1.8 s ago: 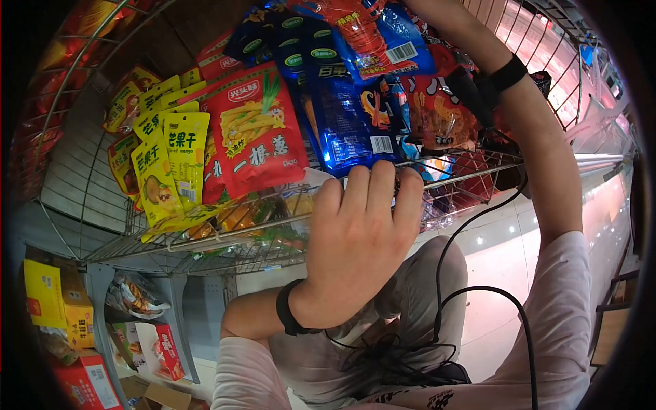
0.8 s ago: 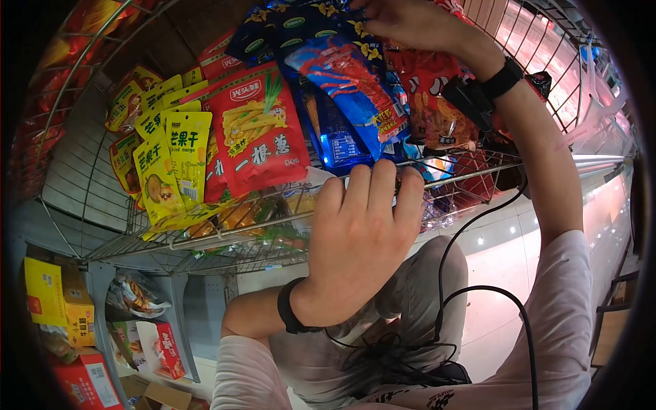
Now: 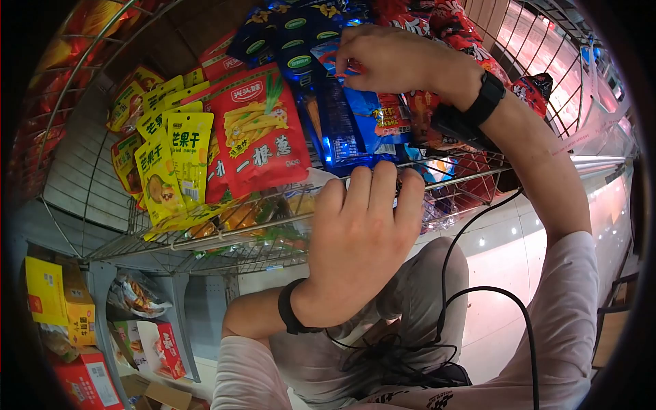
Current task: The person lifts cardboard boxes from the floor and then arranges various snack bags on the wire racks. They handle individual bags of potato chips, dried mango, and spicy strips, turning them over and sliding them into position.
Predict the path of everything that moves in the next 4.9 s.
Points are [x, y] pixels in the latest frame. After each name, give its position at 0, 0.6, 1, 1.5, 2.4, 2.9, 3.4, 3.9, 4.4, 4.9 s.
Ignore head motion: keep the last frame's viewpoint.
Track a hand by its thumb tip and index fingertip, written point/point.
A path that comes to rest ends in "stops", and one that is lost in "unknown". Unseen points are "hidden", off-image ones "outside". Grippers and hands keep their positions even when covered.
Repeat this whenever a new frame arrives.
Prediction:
blue snack bag with red lobster picture: [372, 94] [354, 67] [354, 67] [363, 54] [363, 55] [369, 50] [368, 47] [348, 60] stops
shiny dark blue snack bag: [342, 128] [340, 141] [340, 146] [345, 131] [345, 137] [344, 129] [340, 123] [336, 126] [319, 158] [319, 158]
right hand: [356, 76]/[348, 65] [341, 143]/[319, 141] [351, 159]/[323, 141] [358, 136]/[327, 120] [354, 142]/[328, 124] [357, 137]/[338, 116] [352, 126]/[328, 107] [330, 110]/[329, 102] [332, 101]/[332, 97] [345, 81]/[345, 79]

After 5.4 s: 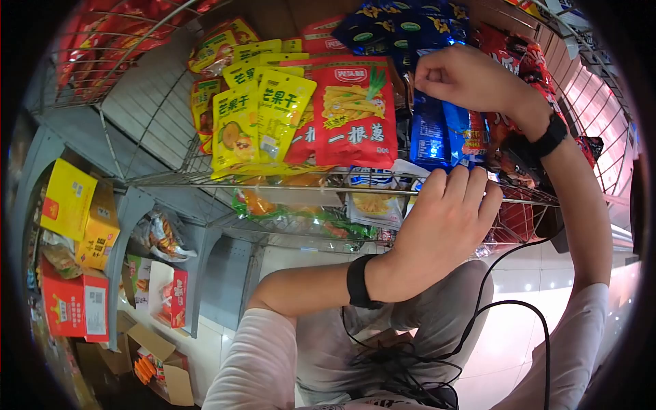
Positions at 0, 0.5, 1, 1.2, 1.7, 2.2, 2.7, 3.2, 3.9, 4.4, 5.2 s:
yellow dried mango pouch: [269, 171] [269, 171] [269, 171] [270, 173] [278, 142] [297, 125] [307, 118] [305, 124] [314, 143] [305, 172] [303, 167]
left hand: [472, 208]/[476, 190] [474, 211]/[483, 187] [470, 213]/[485, 188] [469, 215]/[486, 186] [469, 217]/[486, 185] [465, 235]/[492, 188] [462, 239]/[491, 190] [460, 231]/[486, 190] [462, 226]/[481, 191] [465, 221]/[481, 188] [465, 222]/[481, 190]
right hand: [426, 86]/[429, 86] [337, 163]/[320, 144] [328, 176]/[320, 156] [326, 172]/[322, 157] [333, 122]/[336, 115] [348, 94]/[353, 91] [354, 84]/[357, 81] [351, 96]/[356, 90] [348, 56]/[349, 47] [375, 158]/[348, 146] [366, 162]/[360, 158]

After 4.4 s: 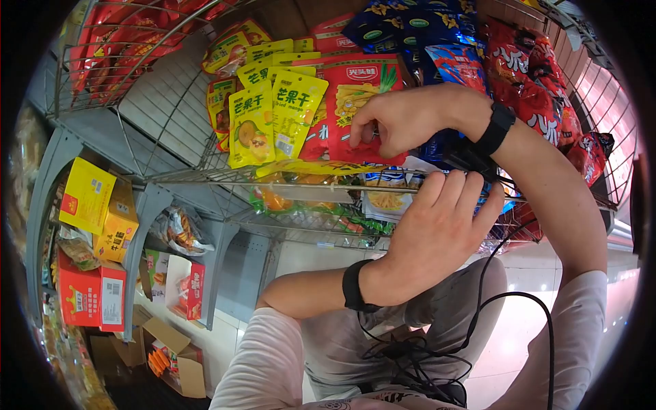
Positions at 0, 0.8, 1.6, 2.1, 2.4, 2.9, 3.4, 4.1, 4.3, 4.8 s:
yellow dried mango pouch: [318, 168] [315, 163] [308, 113] [303, 118] [302, 120] [297, 128] [315, 111] [282, 121] stops
right hand: [385, 154]/[359, 142] [376, 158]/[371, 154] [341, 93]/[341, 82] [342, 103]/[336, 87] [340, 107]/[330, 101] [332, 118]/[342, 121] [337, 84]/[340, 84] [356, 99]/[349, 72] [364, 102]/[360, 78] [384, 122]/[392, 93]

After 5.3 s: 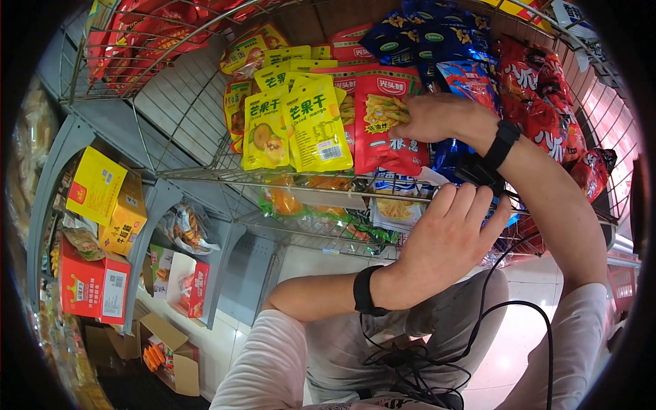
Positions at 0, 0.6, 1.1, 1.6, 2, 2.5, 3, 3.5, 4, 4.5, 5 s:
red onion-stick snack bag: [390, 121] [374, 121] [372, 120] [369, 115] [369, 114] [369, 115] [369, 112] [368, 75] [374, 65] [371, 74] [378, 85]
right hand: [393, 136]/[415, 115] [387, 127]/[401, 96] [386, 124]/[394, 90] [387, 122]/[396, 89] [387, 118]/[396, 88] [386, 115]/[393, 92] [387, 111]/[392, 84] [390, 74]/[389, 50] [393, 84]/[396, 49] [388, 93]/[395, 62] [390, 100]/[378, 75]

